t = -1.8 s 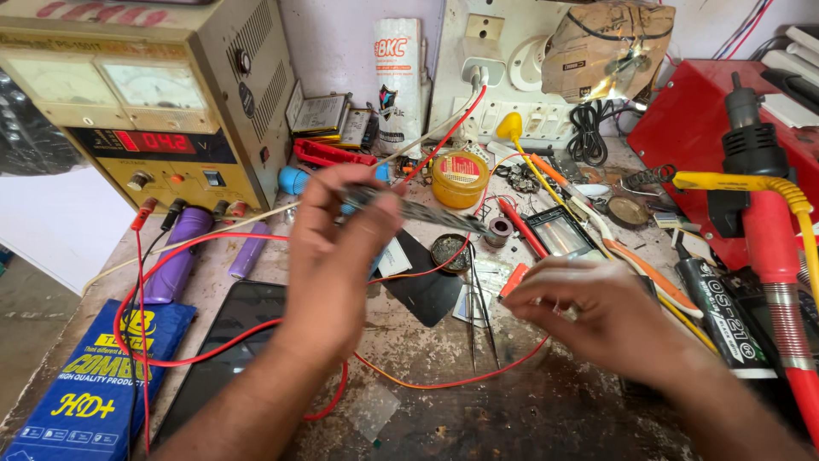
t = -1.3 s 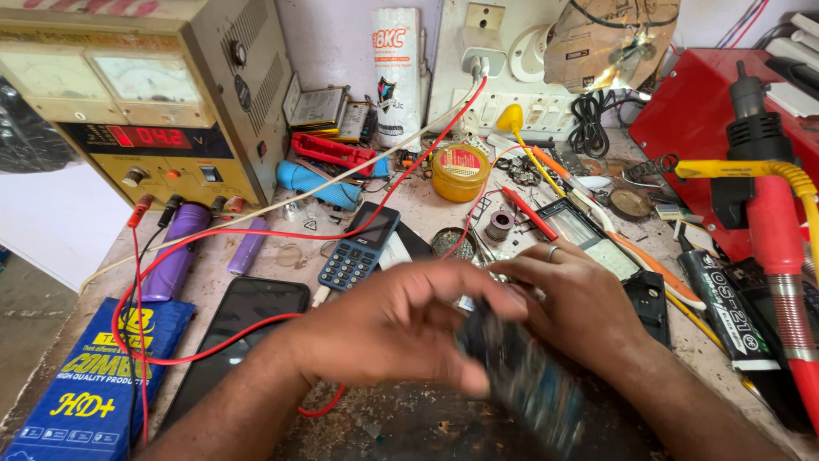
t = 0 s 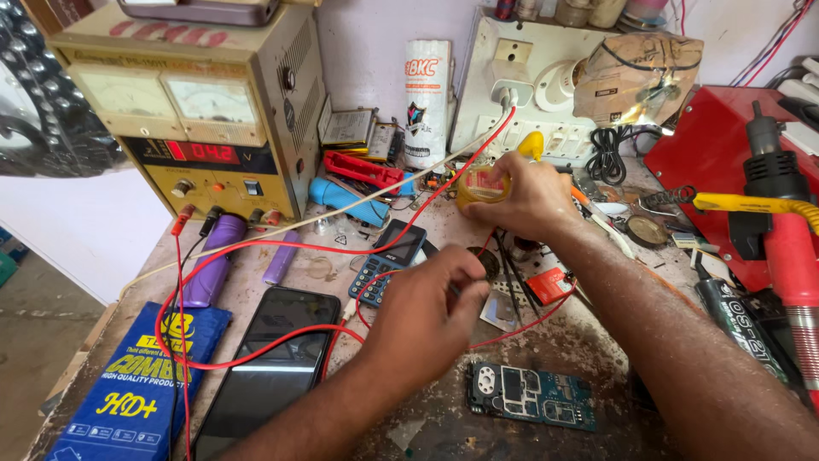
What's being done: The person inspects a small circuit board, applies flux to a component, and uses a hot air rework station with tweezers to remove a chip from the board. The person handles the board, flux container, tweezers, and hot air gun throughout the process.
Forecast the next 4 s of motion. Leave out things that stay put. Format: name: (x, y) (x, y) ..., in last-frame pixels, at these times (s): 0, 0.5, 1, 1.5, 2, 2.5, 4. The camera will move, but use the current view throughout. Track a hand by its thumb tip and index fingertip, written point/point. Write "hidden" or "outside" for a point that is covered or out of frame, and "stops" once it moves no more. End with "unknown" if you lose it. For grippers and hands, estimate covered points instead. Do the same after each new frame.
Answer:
yellow flux container: (482, 196) (473, 293) (471, 291) (474, 284) (468, 281) (476, 278) (469, 235)
gold flux lid with red label: (484, 182) (480, 270) (539, 222) (525, 229) stops
black tweezers: (509, 275) (509, 275) (509, 275) (506, 271) (615, 210) (552, 243) (683, 192)
left hand: (488, 288)/(476, 275) (493, 339)/(438, 215) (478, 339)/(451, 214) (475, 331)/(459, 206) (474, 325)/(446, 207) (479, 322)/(444, 198) (483, 265)/(444, 179)
right hand: (468, 212)/(498, 181) (486, 309)/(489, 279) (529, 236)/(559, 218) (522, 287)/(521, 263) (599, 217)/(598, 202) (516, 268)/(523, 247) (650, 180)/(658, 188)

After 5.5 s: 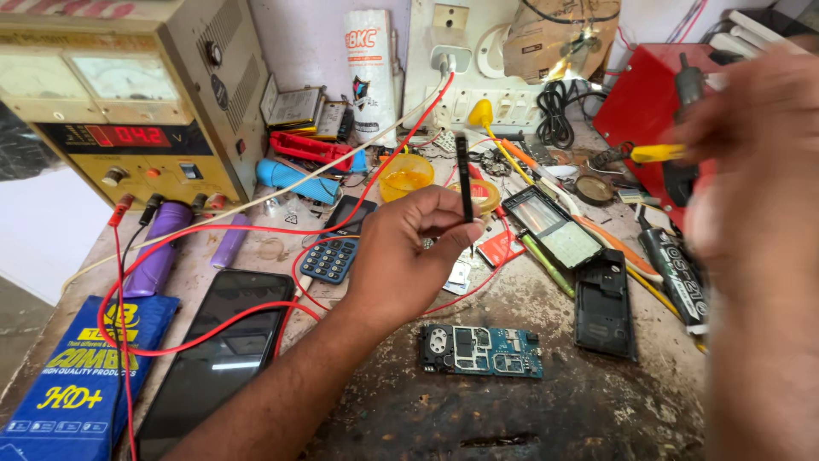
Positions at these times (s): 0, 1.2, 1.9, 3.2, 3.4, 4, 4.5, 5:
black tweezers: (465, 190) (435, 210) (461, 230) (449, 288) (447, 283) (454, 293) stops
red and black hot air gun: (692, 134) (727, 177) (796, 196) (395, 365) (380, 387) (427, 355) stops
left hand: (476, 231)/(468, 219) (455, 222)/(452, 222) (483, 264)/(483, 257) (466, 318)/(462, 311) (467, 311)/(461, 308) (469, 318)/(467, 310) stops
right hand: (718, 125)/(704, 128) (781, 209)/(738, 192) outside (642, 206)/(664, 148) (638, 207)/(649, 155) (607, 215)/(596, 185) (600, 220)/(586, 187) (597, 221)/(585, 186)

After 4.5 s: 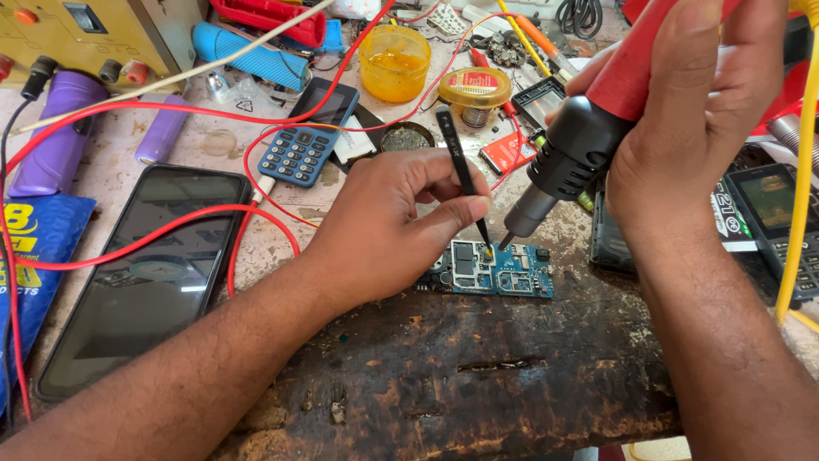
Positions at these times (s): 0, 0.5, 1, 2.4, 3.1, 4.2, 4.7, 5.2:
right hand: (693, 51)/(671, 8) (690, 52)/(671, 6) (690, 48)/(670, 12) (692, 49)/(671, 13) (693, 53)/(674, 10) (671, 58)/(648, 25) (677, 49)/(655, 15) (684, 58)/(662, 24)

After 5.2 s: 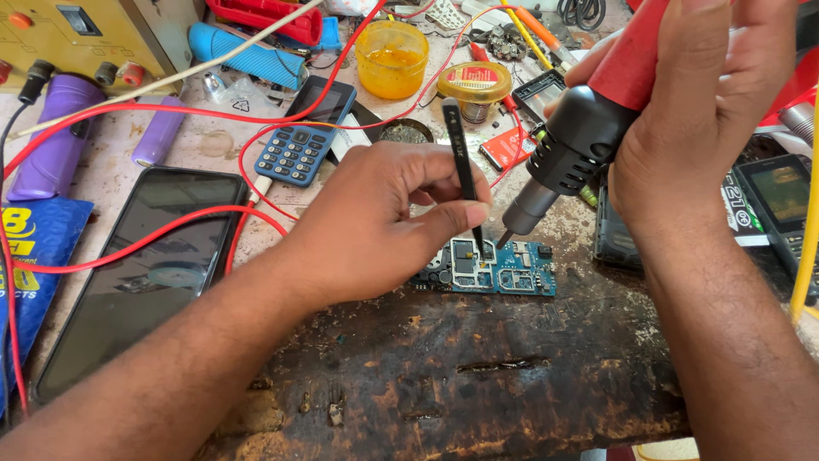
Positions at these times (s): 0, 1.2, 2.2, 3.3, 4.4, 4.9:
black tweezers: (466, 177) (454, 157) (470, 167) (475, 184) (478, 187) (444, 112)
red and black hot air gun: (621, 81) (598, 88) (602, 89) (606, 88) (608, 83) (587, 93)
left hand: (481, 217)/(474, 210) (470, 192)/(470, 180) (486, 206)/(484, 189) (484, 220)/(483, 207) (487, 220)/(490, 207) (468, 144)/(465, 134)
right hand: (690, 50)/(667, 16) (673, 42)/(657, 13) (673, 54)/(657, 8) (677, 55)/(653, 26) (678, 56)/(656, 19) (658, 47)/(645, 6)

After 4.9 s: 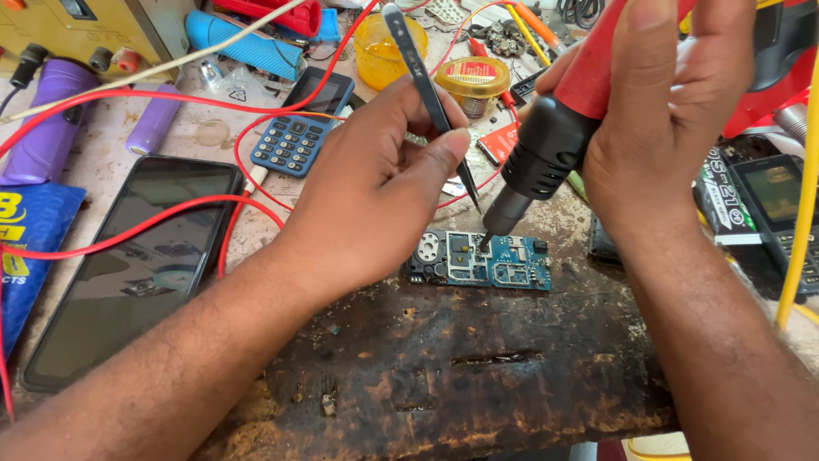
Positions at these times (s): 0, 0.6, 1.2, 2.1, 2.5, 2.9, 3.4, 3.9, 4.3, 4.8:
black tweezers: (434, 109) (441, 139) (446, 157) stops
left hand: (458, 142)/(455, 132) (457, 178)/(457, 143) (463, 193)/(463, 164) (455, 193)/(459, 165) (451, 195)/(454, 168) stops
right hand: (650, 47)/(637, 5) (657, 40)/(644, 3) (651, 59)/(629, 24) (653, 62)/(632, 28) (651, 50)/(642, 6) (654, 65)/(640, 18) (657, 71)/(636, 31) (649, 69)/(622, 39) (648, 66)/(627, 34) (653, 70)/(641, 15)

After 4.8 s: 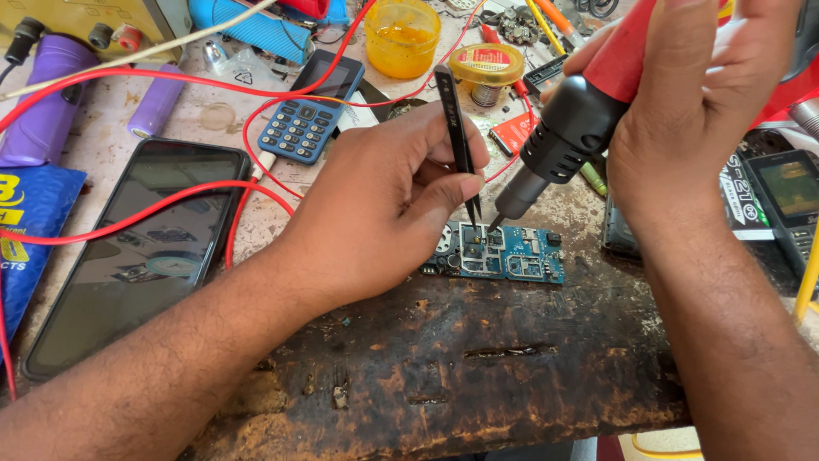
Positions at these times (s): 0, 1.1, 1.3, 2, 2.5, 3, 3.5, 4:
right hand: (683, 54)/outside (673, 47)/(657, 6) (674, 57)/outside (686, 43)/(662, 13) (673, 55)/(650, 18) (673, 51)/(652, 10) (679, 42)/(661, 12) (674, 46)/outside

